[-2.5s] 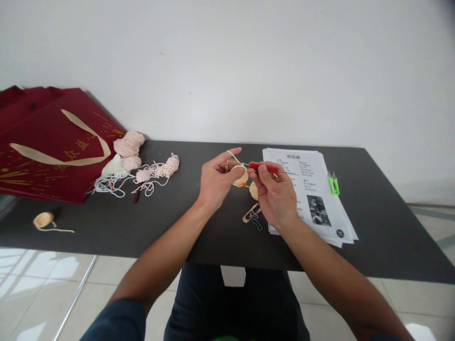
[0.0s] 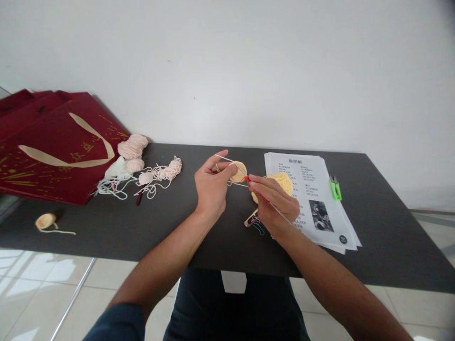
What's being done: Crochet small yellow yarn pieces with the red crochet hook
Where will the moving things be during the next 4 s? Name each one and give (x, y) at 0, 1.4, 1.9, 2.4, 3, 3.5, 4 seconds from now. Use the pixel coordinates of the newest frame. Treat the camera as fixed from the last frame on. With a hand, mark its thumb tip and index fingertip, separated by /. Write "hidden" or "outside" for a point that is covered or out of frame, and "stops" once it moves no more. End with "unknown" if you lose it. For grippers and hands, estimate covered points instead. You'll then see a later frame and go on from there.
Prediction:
red crochet hook: (260, 192) (285, 173) (271, 169) (269, 179) (276, 172) (280, 174) (276, 171)
small yellow crochet piece with orange stitch marker: (239, 171) (238, 180) (244, 178) (243, 180) (240, 179) (233, 180) (228, 176)
left hand: (239, 165)/(229, 153) (244, 173)/(243, 154) (248, 173)/(245, 156) (248, 168)/(240, 152) (248, 170)/(243, 152) (241, 173)/(242, 153) (238, 175)/(243, 164)
right hand: (254, 192)/(251, 186) (276, 171)/(283, 172) (267, 167)/(268, 168) (260, 178)/(262, 172) (268, 171)/(275, 169) (272, 173)/(279, 172) (270, 171)/(276, 169)

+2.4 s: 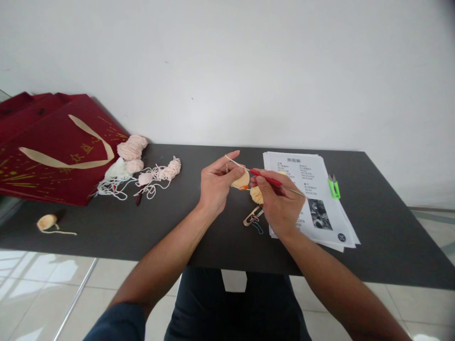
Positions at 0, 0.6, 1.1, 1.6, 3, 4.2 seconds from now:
red crochet hook: (267, 178) (273, 172) (278, 173) (273, 170) (274, 174) (259, 188)
small yellow crochet piece with orange stitch marker: (241, 179) (237, 178) (230, 179) (226, 176) (240, 179) (240, 173)
left hand: (246, 168)/(238, 152) (246, 170)/(240, 152) (239, 172)/(240, 153) (236, 174)/(240, 164) (243, 172)/(239, 155) (239, 166)/(231, 154)
right hand: (258, 177)/(259, 171) (265, 170)/(272, 168) (269, 172)/(276, 171) (267, 170)/(273, 169) (265, 172)/(273, 172) (251, 187)/(251, 182)

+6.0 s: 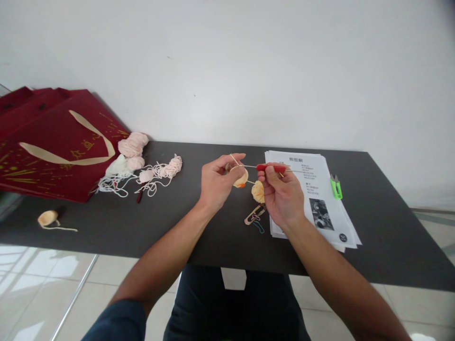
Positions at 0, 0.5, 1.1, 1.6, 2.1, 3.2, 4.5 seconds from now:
red crochet hook: (271, 168) (261, 186) (276, 170) (279, 173) (279, 174) (267, 170) (270, 186)
small yellow crochet piece with orange stitch marker: (241, 176) (241, 176) (239, 178) (231, 180) (228, 181) (244, 180) (240, 173)
left hand: (246, 168)/(245, 158) (247, 163)/(241, 149) (247, 169)/(243, 151) (240, 173)/(242, 151) (235, 176)/(245, 157) (247, 172)/(243, 152) (240, 165)/(234, 152)
right hand: (267, 165)/(269, 166) (253, 188)/(254, 181) (270, 169)/(276, 168) (270, 171)/(277, 171) (272, 173)/(278, 173) (264, 168)/(265, 169) (260, 184)/(260, 181)

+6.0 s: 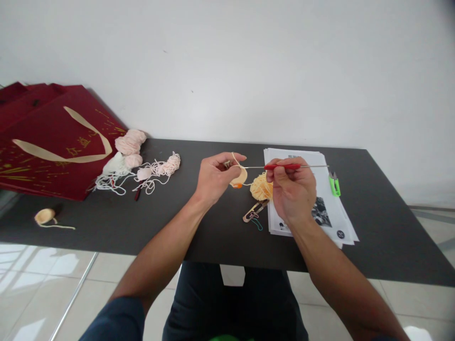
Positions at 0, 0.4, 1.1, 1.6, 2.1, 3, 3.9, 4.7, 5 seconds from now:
red crochet hook: (283, 167) (269, 165) (268, 172) (266, 172) (278, 165) (267, 165) (263, 167) (271, 168) (276, 167)
left hand: (242, 169)/(244, 159) (246, 172)/(248, 161) (247, 165)/(241, 148) (244, 163)/(240, 147) (241, 168)/(241, 148) (249, 170)/(247, 161) (247, 172)/(245, 151) (245, 169)/(240, 148) (242, 169)/(238, 148)
right hand: (274, 166)/(280, 166) (264, 164)/(266, 165) (260, 170)/(264, 167) (260, 171)/(263, 166) (272, 164)/(280, 164) (267, 164)/(270, 166) (262, 165)/(264, 166) (265, 167)/(271, 167) (270, 165)/(277, 167)

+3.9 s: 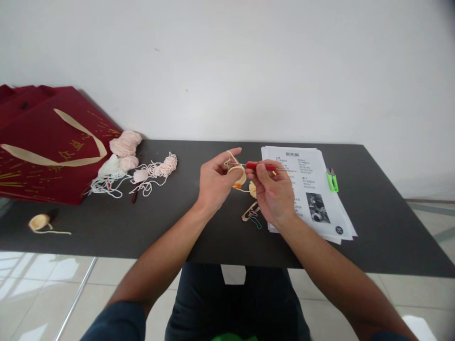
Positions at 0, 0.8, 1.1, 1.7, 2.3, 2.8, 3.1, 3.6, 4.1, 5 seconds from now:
red crochet hook: (260, 166) (268, 166) (273, 165) (270, 170) (273, 165) (268, 163) (270, 164) (276, 169) (267, 180) (262, 185)
left hand: (244, 170)/(241, 149) (242, 168)/(237, 147) (239, 168)/(234, 147) (240, 167)/(234, 148) (238, 165)/(233, 150) (239, 166)/(233, 148) (238, 167)/(232, 147) (237, 166)/(232, 148) (232, 163)/(228, 149) (231, 162)/(226, 149)
right hand: (259, 163)/(261, 164) (262, 165)/(268, 165) (267, 163)/(274, 165) (263, 168)/(270, 167) (268, 163)/(274, 164) (266, 161)/(271, 162) (267, 162)/(272, 163) (268, 167)/(275, 167) (257, 178)/(258, 177) (254, 182)/(254, 178)

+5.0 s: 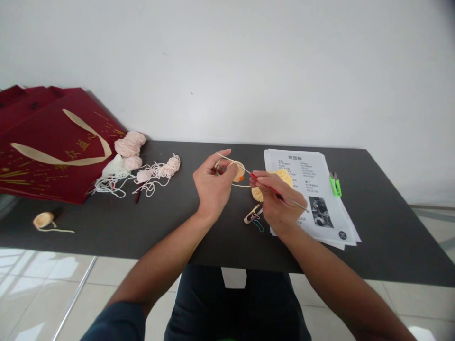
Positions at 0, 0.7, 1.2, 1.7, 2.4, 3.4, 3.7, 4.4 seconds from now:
red crochet hook: (266, 188) (271, 175) (278, 181) (285, 171) (268, 167) (274, 168) (279, 168) (274, 168)
small yellow crochet piece with orange stitch marker: (238, 171) (241, 171) (237, 178) (237, 179) (240, 176) (238, 178) (232, 178) (227, 178)
left hand: (235, 164)/(230, 151) (243, 163)/(237, 146) (240, 168)/(237, 149) (241, 170)/(242, 153) (246, 166)/(242, 153) (248, 171)/(245, 152) (241, 170)/(243, 152) (240, 175)/(242, 165)
right hand: (257, 184)/(258, 180) (262, 174)/(266, 169) (266, 178)/(268, 179) (277, 169)/(284, 169) (265, 165)/(268, 164) (269, 169)/(275, 166) (272, 168)/(278, 166) (271, 167)/(274, 166)

